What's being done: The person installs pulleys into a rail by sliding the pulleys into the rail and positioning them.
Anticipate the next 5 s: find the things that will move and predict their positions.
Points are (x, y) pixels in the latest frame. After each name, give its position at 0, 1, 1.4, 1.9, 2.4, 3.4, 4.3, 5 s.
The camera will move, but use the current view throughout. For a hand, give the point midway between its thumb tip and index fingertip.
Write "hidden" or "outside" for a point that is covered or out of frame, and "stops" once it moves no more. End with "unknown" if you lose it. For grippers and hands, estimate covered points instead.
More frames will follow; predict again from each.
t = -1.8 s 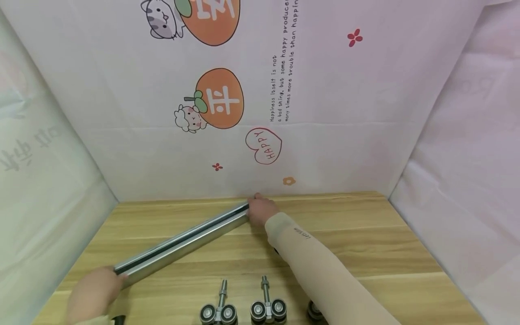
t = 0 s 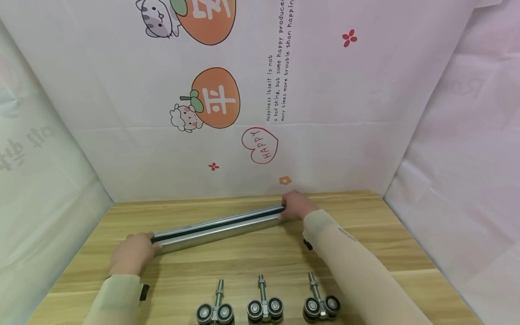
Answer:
silver metal channel rail: (219, 229) (228, 231) (230, 234) (230, 237) (230, 239) stops
left hand: (162, 240) (170, 238) (170, 239) (171, 242) (170, 245) (168, 251) (168, 249) (168, 246)
right hand: (285, 212) (296, 219) (299, 223) (301, 228) stops

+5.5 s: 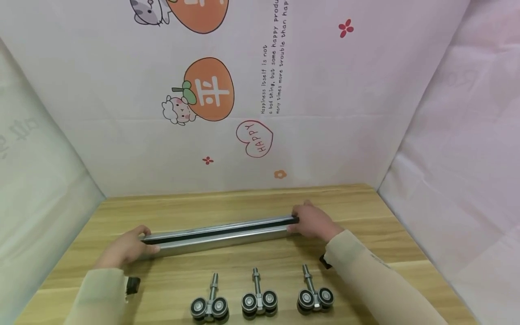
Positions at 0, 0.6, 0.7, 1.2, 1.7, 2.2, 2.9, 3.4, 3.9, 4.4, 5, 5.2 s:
four-wheel pulley with bolt: (314, 295) (314, 295) (314, 295) (314, 295) (314, 296) (314, 296) (311, 283) (312, 281) (312, 277) stops
right hand: (295, 224) (310, 243) (309, 251) (306, 265) (306, 270) (308, 275) (306, 266) (307, 266) (307, 255) stops

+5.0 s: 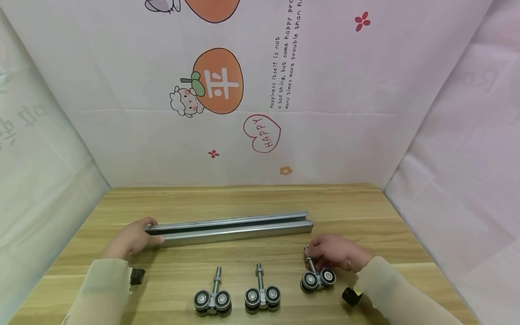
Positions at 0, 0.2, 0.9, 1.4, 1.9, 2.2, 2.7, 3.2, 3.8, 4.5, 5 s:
four-wheel pulley with bolt: (317, 275) (317, 275) (317, 275) (315, 271) (312, 264) (310, 261) (309, 265) (308, 265) (309, 261) (319, 249) (327, 237)
right hand: (311, 256) (311, 254) (313, 252) (313, 246) (313, 241) (312, 239) (317, 253) (314, 255) (317, 248) (327, 234) (337, 223)

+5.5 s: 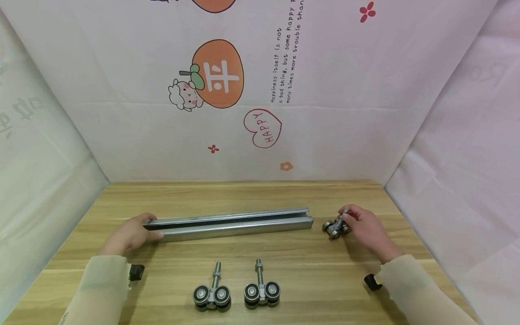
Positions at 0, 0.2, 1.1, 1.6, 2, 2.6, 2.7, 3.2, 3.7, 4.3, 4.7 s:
four-wheel pulley with bolt: (336, 226) (338, 224) (334, 219) (328, 218) (326, 218) (323, 217) (322, 217) (318, 216) (316, 216) (308, 213) (308, 213)
right hand: (346, 213) (349, 211) (345, 206) (338, 205) (337, 204) (334, 204) (333, 204) (328, 205) (326, 205) (313, 206) (312, 206)

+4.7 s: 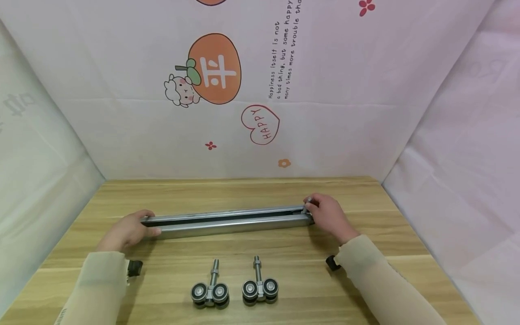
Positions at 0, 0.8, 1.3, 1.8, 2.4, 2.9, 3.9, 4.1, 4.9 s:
four-wheel pulley with bolt: (306, 210) (294, 210) (293, 209) (289, 210) (280, 210) (275, 211) (257, 213) (253, 213) (242, 211)
right hand: (310, 203) (299, 205) (301, 200) (295, 202) (286, 202) (281, 202) (261, 205) (258, 207) (245, 206)

